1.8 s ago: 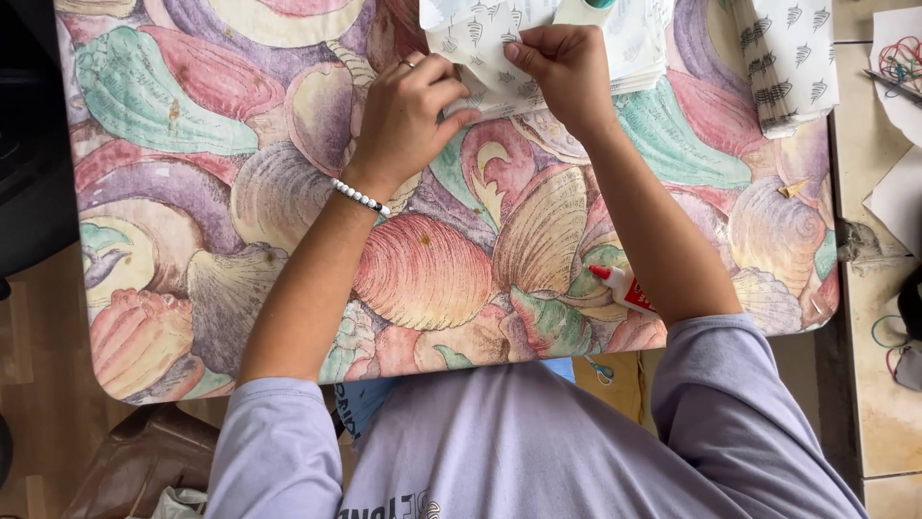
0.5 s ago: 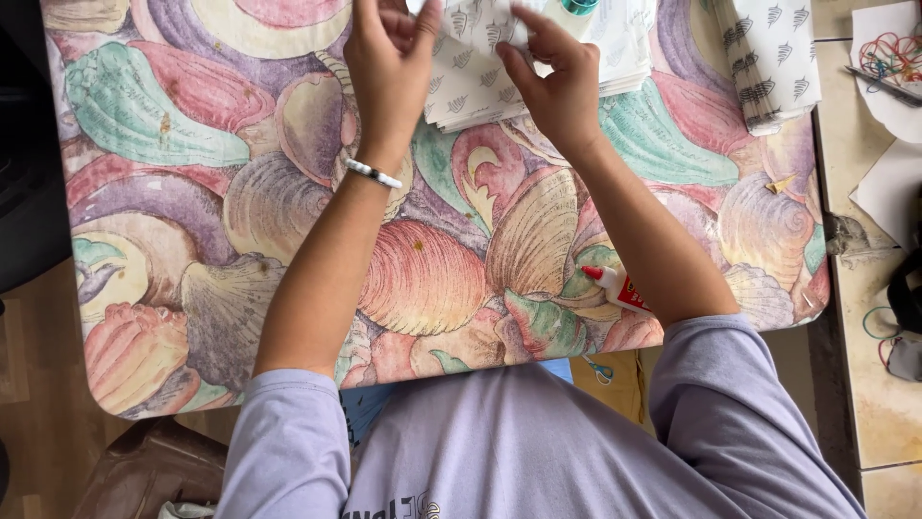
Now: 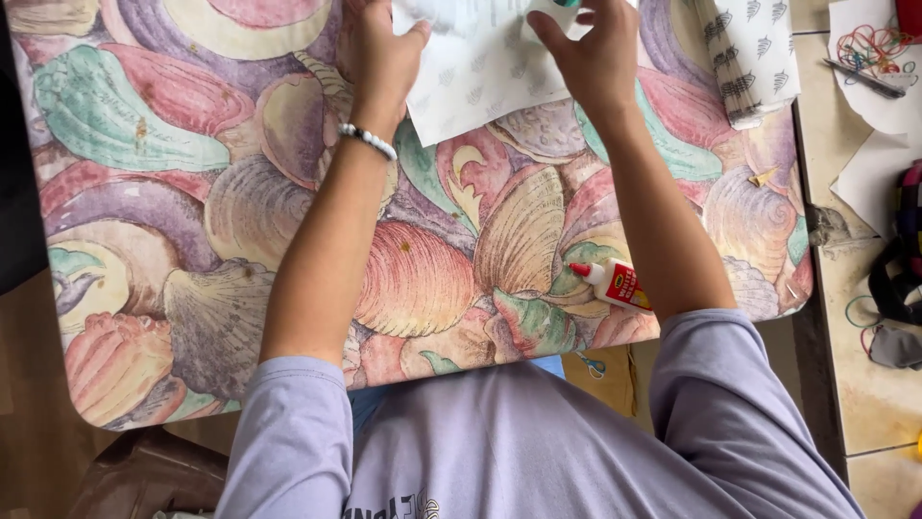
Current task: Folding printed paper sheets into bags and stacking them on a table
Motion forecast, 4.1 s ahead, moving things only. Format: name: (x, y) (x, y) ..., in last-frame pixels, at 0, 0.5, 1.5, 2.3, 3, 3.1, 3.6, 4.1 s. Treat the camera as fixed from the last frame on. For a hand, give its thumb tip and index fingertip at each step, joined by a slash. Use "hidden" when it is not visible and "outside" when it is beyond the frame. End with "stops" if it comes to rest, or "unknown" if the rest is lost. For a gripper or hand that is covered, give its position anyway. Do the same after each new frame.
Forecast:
printed white paper sheet: (487, 61) (331, 194) (398, 314) (442, 298) (441, 292) (442, 293) (439, 290) (440, 280)
white glue bottle with red cap: (619, 284) (619, 284) (622, 292) (679, 200) stops
left hand: (424, 26)/(410, 22) (256, 203)/(238, 177) (320, 320)/(318, 309) (335, 337)/(330, 320) (340, 340)/(347, 323) (341, 341)/(346, 324) (336, 341)/(338, 319) (351, 323)/(348, 309)

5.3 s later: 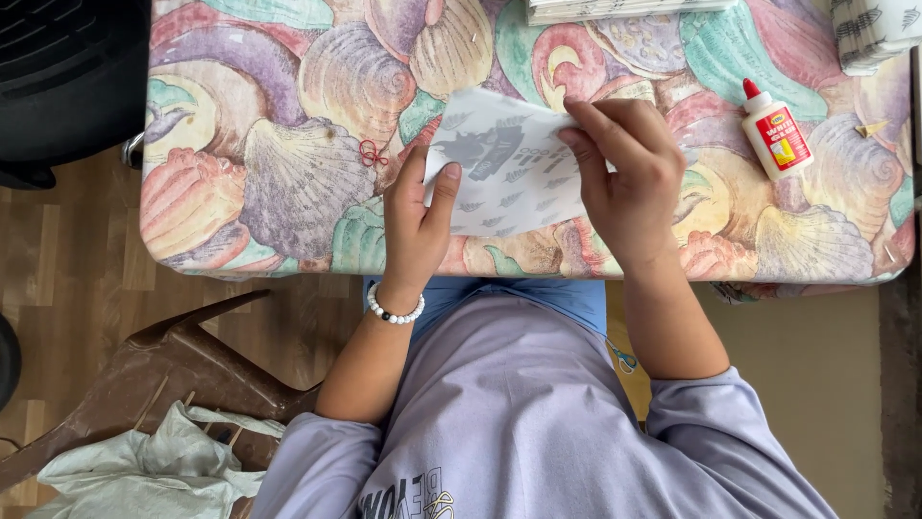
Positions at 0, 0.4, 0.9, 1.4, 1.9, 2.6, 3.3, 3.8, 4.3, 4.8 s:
printed white paper sheet: (521, 166) (521, 172) (528, 177) (532, 175) (527, 171) (523, 171) (530, 169) (536, 173) (541, 179) (542, 178)
left hand: (453, 168)/(443, 143) (452, 172)/(455, 171) (452, 110)/(450, 84) (450, 107)/(449, 116) (455, 108)/(455, 115) (426, 118)/(430, 112) (467, 152)/(485, 101) (476, 151)/(494, 106) (473, 144)/(508, 106) (493, 148)/(513, 108)
right hand: (570, 123)/(570, 105) (573, 115)/(569, 117) (517, 101)/(511, 103) (508, 102)/(504, 104) (524, 110)/(535, 128) (513, 120)/(482, 109) (523, 116)/(529, 116) (530, 116)/(541, 117) (582, 106)/(576, 106) (614, 106)/(615, 124)

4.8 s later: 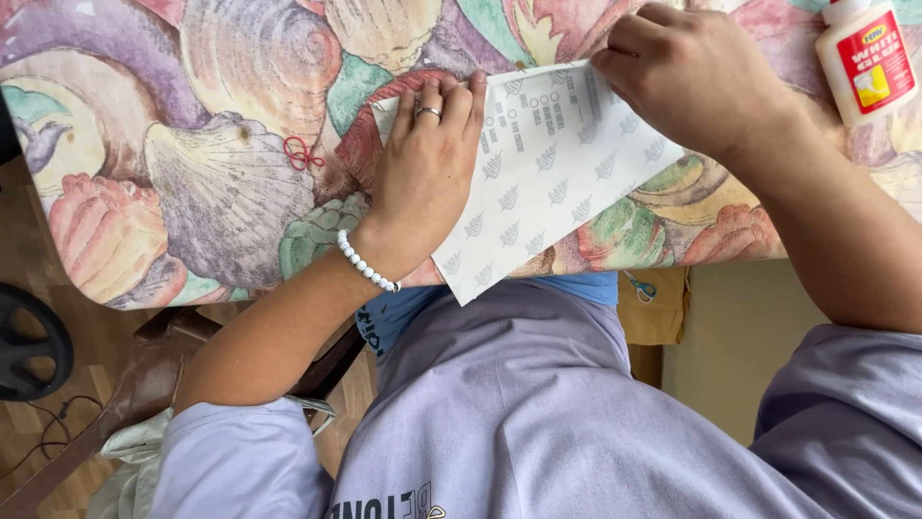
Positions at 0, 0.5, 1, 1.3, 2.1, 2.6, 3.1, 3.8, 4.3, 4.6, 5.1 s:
printed white paper sheet: (526, 166) (527, 158) (507, 137) (505, 140) (490, 182) (476, 160) (489, 161) (488, 167) stops
left hand: (457, 135)/(478, 77) (443, 114)/(395, 13) (389, 168)/(397, 142) (386, 179)/(394, 154) (358, 139)/(365, 133) (374, 122)/(379, 117) (393, 81)/(413, 62) (400, 86)/(437, 78) (401, 92)/(443, 71) (405, 96)/(449, 75) (394, 132)/(443, 77)
right hand: (623, 49)/(624, 76) (640, 43)/(630, 50) (645, 127)/(767, 2) (648, 118)/(761, 18) (622, 124)/(662, 2) (532, 53)/(522, 55) (533, 51)/(527, 58) (541, 69)/(576, 93) (557, 72)/(555, 82) (548, 84)/(498, 68) (537, 93)/(494, 72)

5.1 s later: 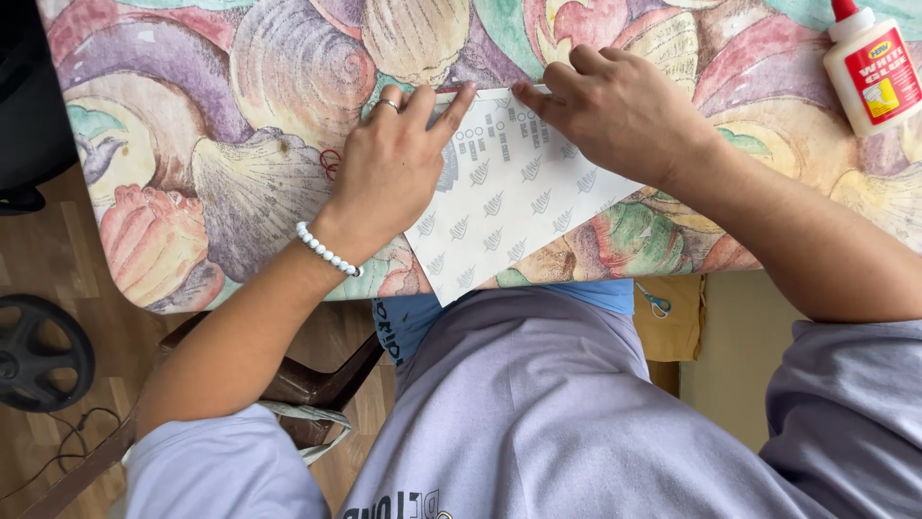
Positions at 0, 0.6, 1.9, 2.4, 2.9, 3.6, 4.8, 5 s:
printed white paper sheet: (511, 176) (525, 172) (522, 170) (522, 167) (520, 172) (557, 150) (626, 189) (611, 155)
left hand: (424, 142)/(472, 89) (459, 144)/(505, 85) (492, 140)/(545, 84) (496, 137)/(546, 83) (501, 120)/(533, 50) (468, 215)/(462, 190) (489, 164)/(482, 118) (473, 152)/(477, 144)
right hand: (560, 104)/(519, 85) (610, 82)/(638, 103) (623, 86)/(582, 73) (701, 60)/(633, 47) (773, 97)/(742, 49) (603, 166)/(657, 65) (606, 133)/(509, 63) (582, 120)/(495, 78)

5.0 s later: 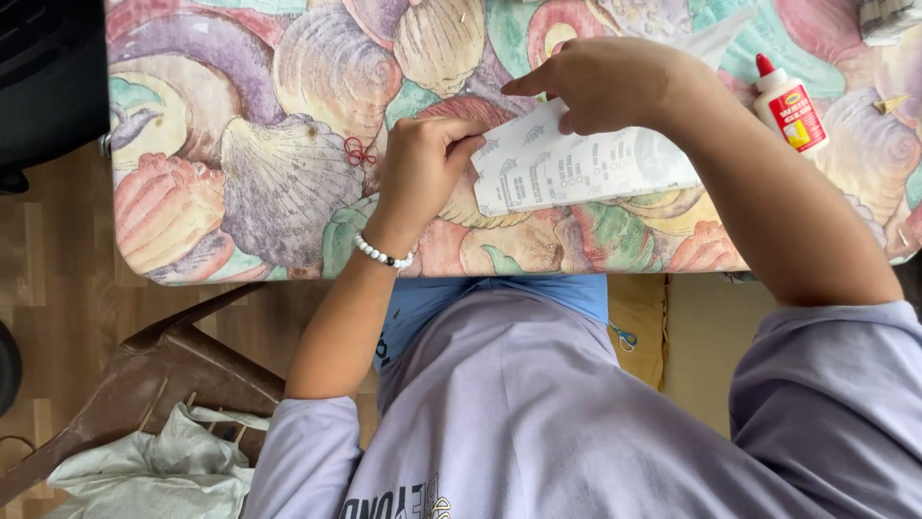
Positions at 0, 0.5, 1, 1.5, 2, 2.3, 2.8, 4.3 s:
left hand: (485, 140)/(489, 134) (474, 154)/(484, 143) (491, 205)/(492, 195) (484, 204)/(490, 199) (479, 206)/(488, 200) (473, 208)/(482, 209) (476, 209)/(485, 207) (482, 205)/(492, 204)
right hand: (575, 124)/(504, 88) (496, 238)/(497, 207) (505, 252)/(505, 216) (554, 193)/(546, 196) (551, 195)/(546, 197) (504, 196)/(504, 157) (635, 124)/(645, 98) (602, 185)/(598, 160)

